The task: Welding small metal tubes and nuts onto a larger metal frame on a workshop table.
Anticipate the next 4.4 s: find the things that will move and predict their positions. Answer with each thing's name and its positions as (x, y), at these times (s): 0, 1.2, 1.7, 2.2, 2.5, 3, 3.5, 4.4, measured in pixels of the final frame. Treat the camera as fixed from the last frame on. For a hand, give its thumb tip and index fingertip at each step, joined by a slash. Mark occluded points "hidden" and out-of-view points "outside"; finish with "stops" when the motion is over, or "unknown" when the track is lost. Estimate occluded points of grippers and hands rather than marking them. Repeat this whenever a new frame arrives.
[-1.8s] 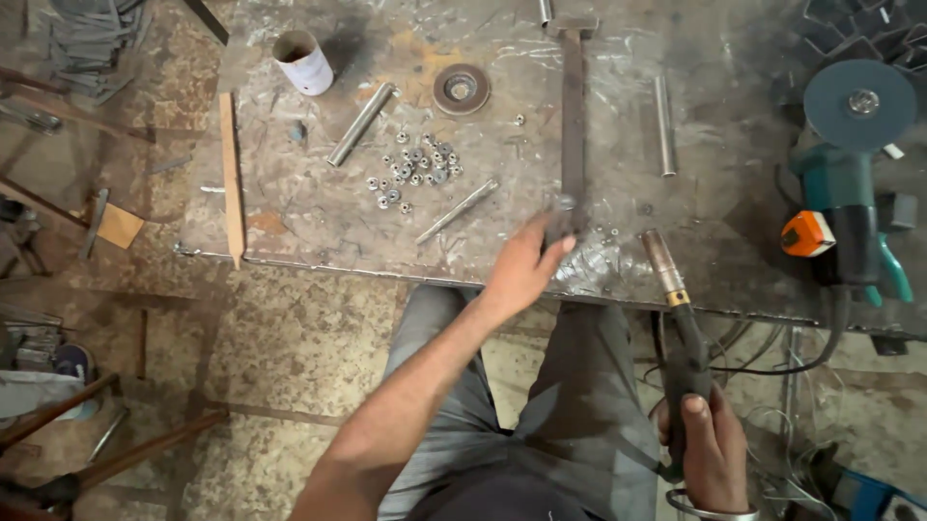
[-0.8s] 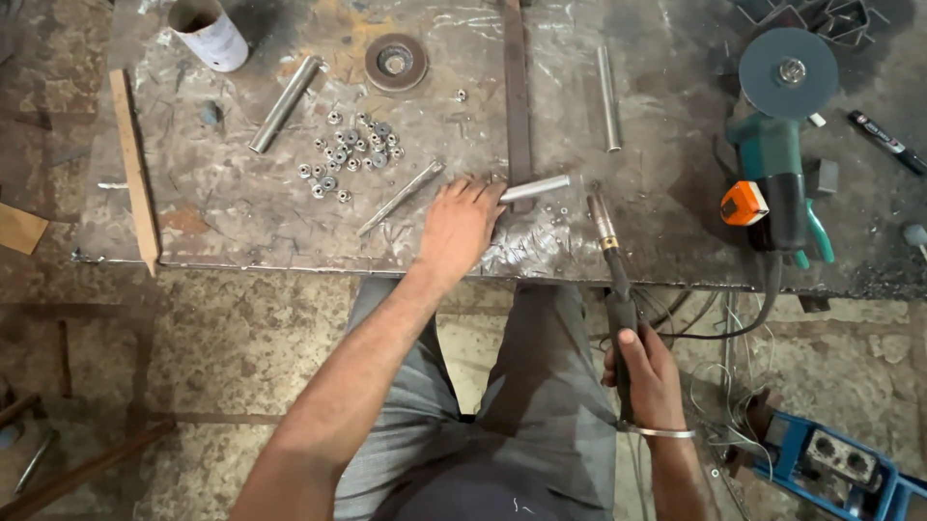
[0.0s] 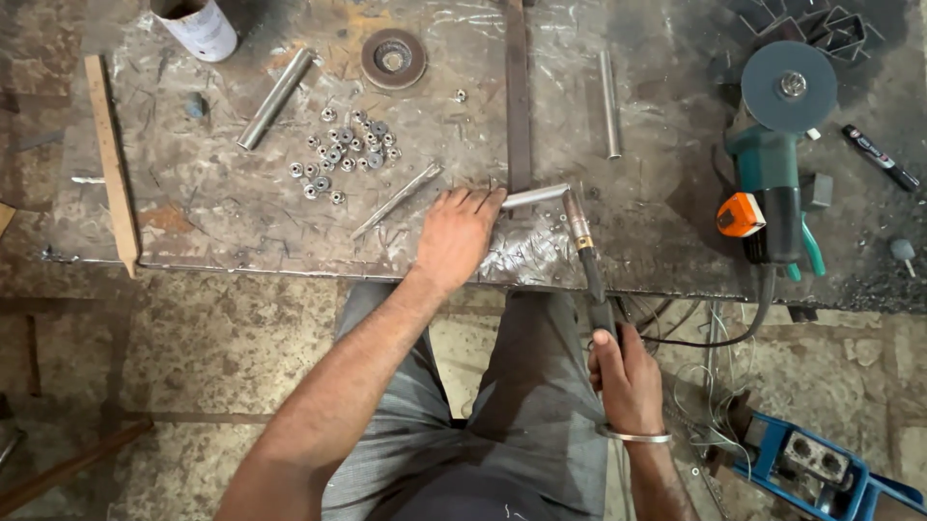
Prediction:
welding torch: (597, 294) (597, 295) (596, 296) (599, 296) (598, 292) (618, 288) (602, 285) (597, 287)

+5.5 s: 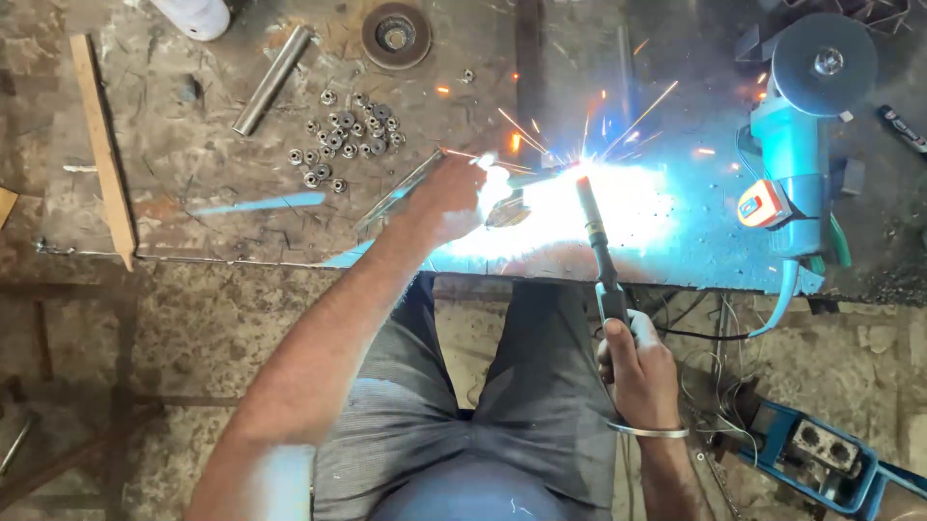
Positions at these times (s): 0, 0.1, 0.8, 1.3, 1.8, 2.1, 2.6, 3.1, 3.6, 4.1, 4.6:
welding torch: (608, 282) (608, 282) (625, 283) (618, 283) (612, 282) (612, 285) (611, 287) (612, 289) (610, 288) (624, 299) (608, 295)
left hand: (490, 192)/(498, 175) (488, 195)/(499, 178) (499, 198)/(502, 161) (501, 203)/(501, 179) (498, 206)/(501, 181) (493, 208)/(498, 188) (499, 205)/(498, 187) (499, 202)/(498, 192) (501, 201)/(496, 195) (501, 203)/(500, 177) (500, 210)/(499, 183)
right hand: (612, 319)/(607, 322) (613, 318)/(608, 321) (626, 323)/(617, 314) (623, 327)/(615, 339) (618, 324)/(613, 339) (617, 326)/(611, 329) (616, 325)/(609, 335) (617, 327)/(607, 330) (615, 328)/(607, 329) (628, 340)/(619, 344) (617, 339)/(610, 345)

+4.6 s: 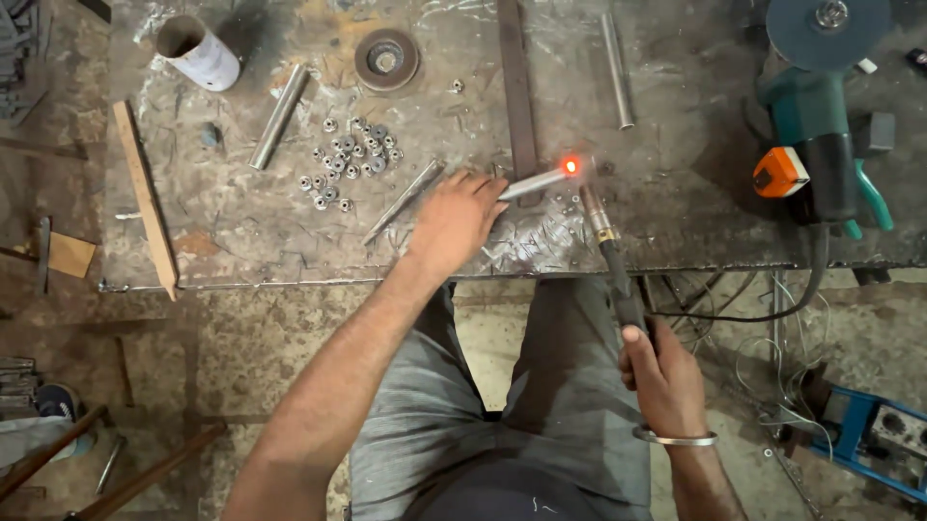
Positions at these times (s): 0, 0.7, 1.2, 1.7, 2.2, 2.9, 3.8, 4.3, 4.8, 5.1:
welding torch: (620, 284) (617, 284) (650, 278) (687, 296) (688, 298) (688, 300) (717, 347) (695, 327) hidden hidden
steel tube with nut on its end: (532, 184) (531, 192) (528, 191) (438, 195) (478, 222) outside hidden hidden outside outside
left hand: (504, 208)/(501, 183) (501, 220)/(505, 188) (504, 214)/(497, 187) (471, 207)/(464, 186) (498, 228)/(492, 195) (481, 13)/(464, 13) (322, 187)/(316, 178) (344, 187)/(337, 171) (314, 172)/(307, 161) (292, 150)/(284, 137)
right hand: (631, 327)/(627, 334) (624, 324)/(622, 322) (654, 325)/(654, 307) (688, 326)/(682, 343) (685, 329)/(680, 330) (695, 340)/(695, 323) (715, 377)/(691, 392) (695, 350)/(681, 370) (679, 286)/(698, 289) (491, 257)/(506, 231)

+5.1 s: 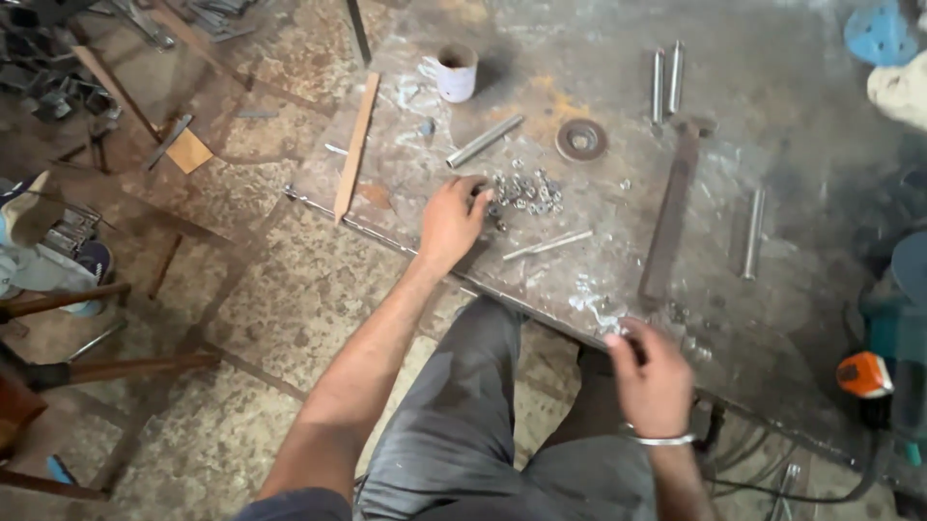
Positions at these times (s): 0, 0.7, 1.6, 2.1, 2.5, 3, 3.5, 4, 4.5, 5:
open steel tube: (484, 140) (478, 122) (434, 235) (586, 270) (615, 281) (598, 262) (584, 269) (565, 294) (611, 329) (591, 336)
orange and white tape measure: (865, 376) (865, 376) (865, 376) (865, 376) (865, 376) (865, 376) (865, 376) (865, 362) (685, 366) (613, 389)
small flanged steel nut: hidden hidden hidden (635, 356) (663, 318) (638, 323) hidden hidden hidden hidden
left hand: (487, 193)/(482, 181) (481, 153)/(469, 148) (469, 236)/(458, 232) (599, 279)/(583, 264) (634, 296)/(627, 268) (596, 291)/(584, 260) (585, 301)/(578, 259) (566, 317)/(569, 315) (633, 360)/(622, 347) (607, 360)/(602, 361)
right hand: (611, 341)/(628, 326) (584, 389)/(593, 375) (528, 228)/(534, 216) (654, 358)/(647, 343) (663, 330)/(666, 310) (643, 332)/(644, 317) (647, 325)/(661, 316) (836, 360)/(881, 371) (699, 372)/(708, 355) (583, 378)/(630, 342)

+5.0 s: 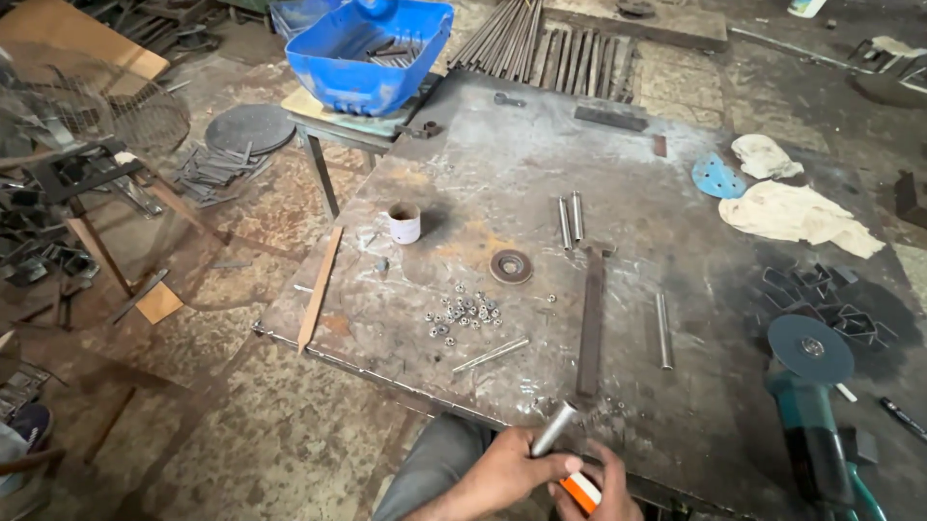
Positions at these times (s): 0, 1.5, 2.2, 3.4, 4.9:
open steel tube: (550, 433) (501, 379) (513, 374) (476, 356) (528, 394)
orange and white tape measure: (582, 492) outside outside (764, 480) (764, 480)
left hand: (568, 456)/(565, 459) (460, 355)/(499, 350) (475, 348)/(513, 343) (484, 362)/(483, 346) (540, 402)/(538, 381)
right hand: (554, 485)/(593, 441) (625, 505)/(631, 496) (631, 499)/(639, 500) (679, 434)/(706, 430) (563, 377)/(567, 378)

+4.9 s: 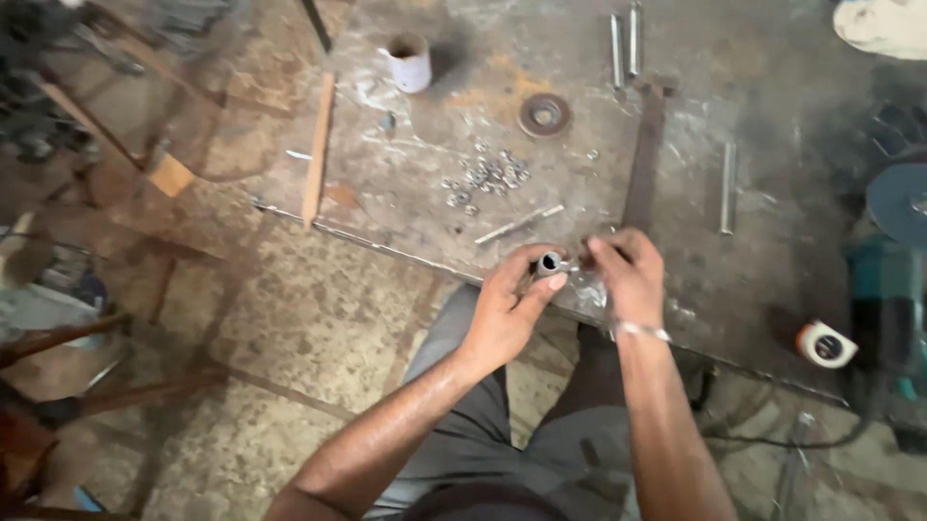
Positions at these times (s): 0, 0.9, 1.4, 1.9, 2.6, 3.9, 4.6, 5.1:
open steel tube: (545, 269) (586, 279) (608, 280) (607, 284) (631, 272) stops
small flanged steel nut: (575, 265) (614, 327) (615, 303) (616, 275) (640, 260) (645, 257) (648, 254) (643, 260)
left hand: (559, 279)/(557, 254) (571, 258)/(597, 270) (583, 266)/(602, 277) (584, 272)/(600, 276) (629, 279)/(633, 253) (638, 251)/(626, 253) (637, 253)/(629, 256) (632, 256)/(629, 257)
right hand: (592, 241)/(597, 242) (619, 329)/(624, 312) (613, 285)/(632, 266) (606, 284)/(617, 261) (633, 275)/(639, 250) (631, 269)/(642, 249) (631, 258)/(650, 256) (629, 266)/(651, 271)

